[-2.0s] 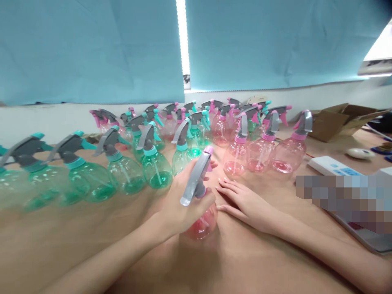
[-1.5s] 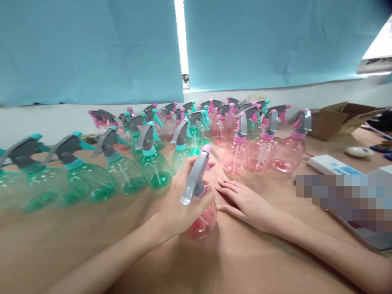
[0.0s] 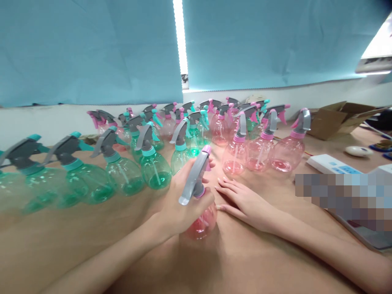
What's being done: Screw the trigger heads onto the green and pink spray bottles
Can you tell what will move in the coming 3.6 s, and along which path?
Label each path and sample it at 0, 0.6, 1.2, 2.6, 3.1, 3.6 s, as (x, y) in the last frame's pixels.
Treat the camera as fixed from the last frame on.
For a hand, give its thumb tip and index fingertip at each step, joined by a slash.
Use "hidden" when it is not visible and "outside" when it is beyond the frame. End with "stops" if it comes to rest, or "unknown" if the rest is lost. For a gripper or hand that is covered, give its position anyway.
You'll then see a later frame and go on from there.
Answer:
left hand: (205, 190)/(215, 166) (203, 192)/(208, 180) (207, 185)/(213, 165) (211, 183)/(213, 167) (210, 183)/(213, 171) (209, 185)/(208, 182)

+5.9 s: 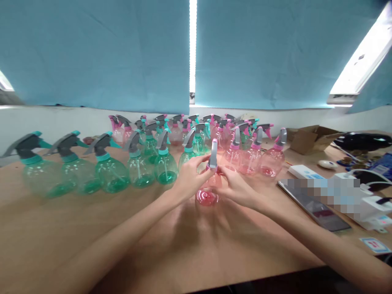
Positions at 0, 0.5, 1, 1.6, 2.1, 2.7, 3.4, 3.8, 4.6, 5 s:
pink spray bottle with grey trigger head: (210, 180) (212, 163) (211, 160) (213, 157) stops
pink spray bottle with grey trigger head: (232, 156) (232, 156) (232, 156) (232, 156) (232, 156) (232, 156) (232, 156) (232, 156) (233, 155) (239, 164)
left hand: (216, 167)/(214, 156) (198, 176)/(197, 172) (199, 185)/(199, 181) (196, 174)/(195, 173) (195, 141)/(182, 143) (191, 140)/(182, 144) (190, 154)/(179, 158) (202, 173)/(193, 176) (222, 186)/(216, 189) (228, 194)/(224, 196)
right hand: (207, 187)/(204, 164) (210, 168)/(211, 155) (210, 163)/(211, 151) (215, 166)/(219, 148) (238, 160)/(238, 157) (235, 159)/(238, 159) (211, 163)/(214, 150) (211, 166)/(215, 150) (227, 155)/(234, 144) (234, 164)/(240, 157)

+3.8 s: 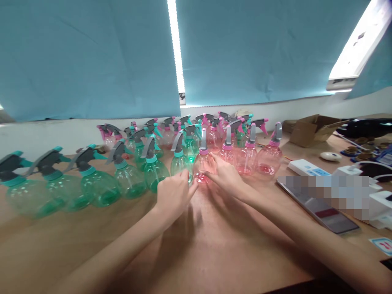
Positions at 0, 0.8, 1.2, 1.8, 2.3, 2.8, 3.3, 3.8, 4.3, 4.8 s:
pink spray bottle with grey trigger head: (227, 154) (226, 157) (233, 167) (212, 199) (194, 207) (185, 197) stops
left hand: (194, 180)/(185, 184) (216, 192)/(210, 195) (222, 201)/(218, 203) (222, 188)/(210, 166) (201, 185)/(203, 172) (190, 180)/(195, 172) (190, 180)/(193, 176) (193, 179)/(196, 171) (192, 178)/(192, 175) (193, 176)/(190, 177)
right hand: (203, 171)/(207, 153) (220, 157)/(228, 145) (227, 167)/(234, 158) (207, 213)/(213, 191) (202, 215)/(203, 196) (210, 225)/(203, 198) (211, 220)/(203, 196) unknown

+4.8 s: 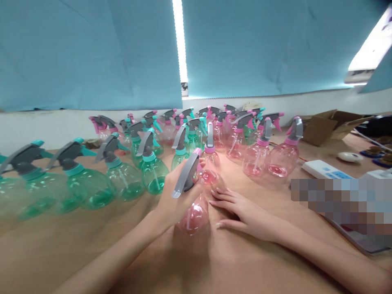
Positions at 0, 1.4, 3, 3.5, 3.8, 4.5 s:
right hand: (219, 228)/(209, 201) (218, 229)/(209, 202) (211, 220)/(205, 203) (209, 214)/(203, 209) (211, 215)/(203, 206) (215, 215)/(205, 203)

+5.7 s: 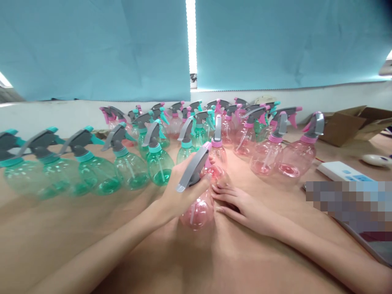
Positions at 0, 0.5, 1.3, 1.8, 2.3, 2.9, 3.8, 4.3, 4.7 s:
pink spray bottle with grey trigger head: (197, 198) (195, 199) (197, 199) (197, 199) (197, 198) (197, 198) (197, 198) (212, 200) (250, 196)
left hand: (207, 176)/(207, 174) (207, 176)/(206, 176) (208, 175)/(211, 160) (209, 180)/(209, 149) (207, 180)/(210, 159) unknown
right hand: (219, 210)/(209, 198) (219, 211)/(209, 197) (219, 210)/(209, 198) (219, 210)/(209, 197) (219, 211)/(209, 198) (219, 211)/(210, 198) (219, 211)/(209, 198) (218, 233)/(211, 190) (243, 209)/(243, 184)

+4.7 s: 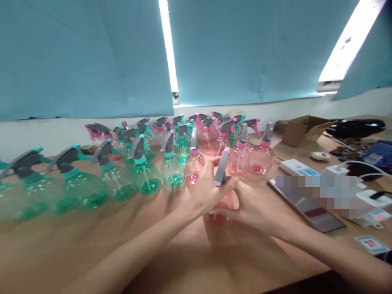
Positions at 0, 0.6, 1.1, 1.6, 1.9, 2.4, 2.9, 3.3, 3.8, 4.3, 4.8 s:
pink spray bottle with grey trigger head: (222, 194) (222, 162) (219, 158) stops
pink spray bottle with grey trigger head: (241, 154) (241, 154) (241, 154) (241, 154) (241, 154) (240, 156) (239, 183) (191, 202) (158, 208) (166, 202) (162, 204)
left hand: (235, 180)/(226, 163) (210, 206)/(211, 192) (214, 204)/(217, 192) (214, 204)/(217, 192) (220, 200)/(222, 190) (225, 191)/(227, 182) (234, 181)/(224, 164) (199, 180)/(191, 164) (163, 186)/(165, 171) (170, 185)/(175, 171) (166, 186)/(166, 185)
right hand: (215, 205)/(215, 185) (217, 170)/(218, 151) (214, 164)/(217, 147) (233, 162)/(233, 147) (247, 155)/(250, 146) (235, 151)/(242, 150) (233, 183)/(236, 173) (184, 208)/(190, 197) (178, 209)/(175, 191) (189, 227)/(184, 201) (189, 226)/(184, 201)

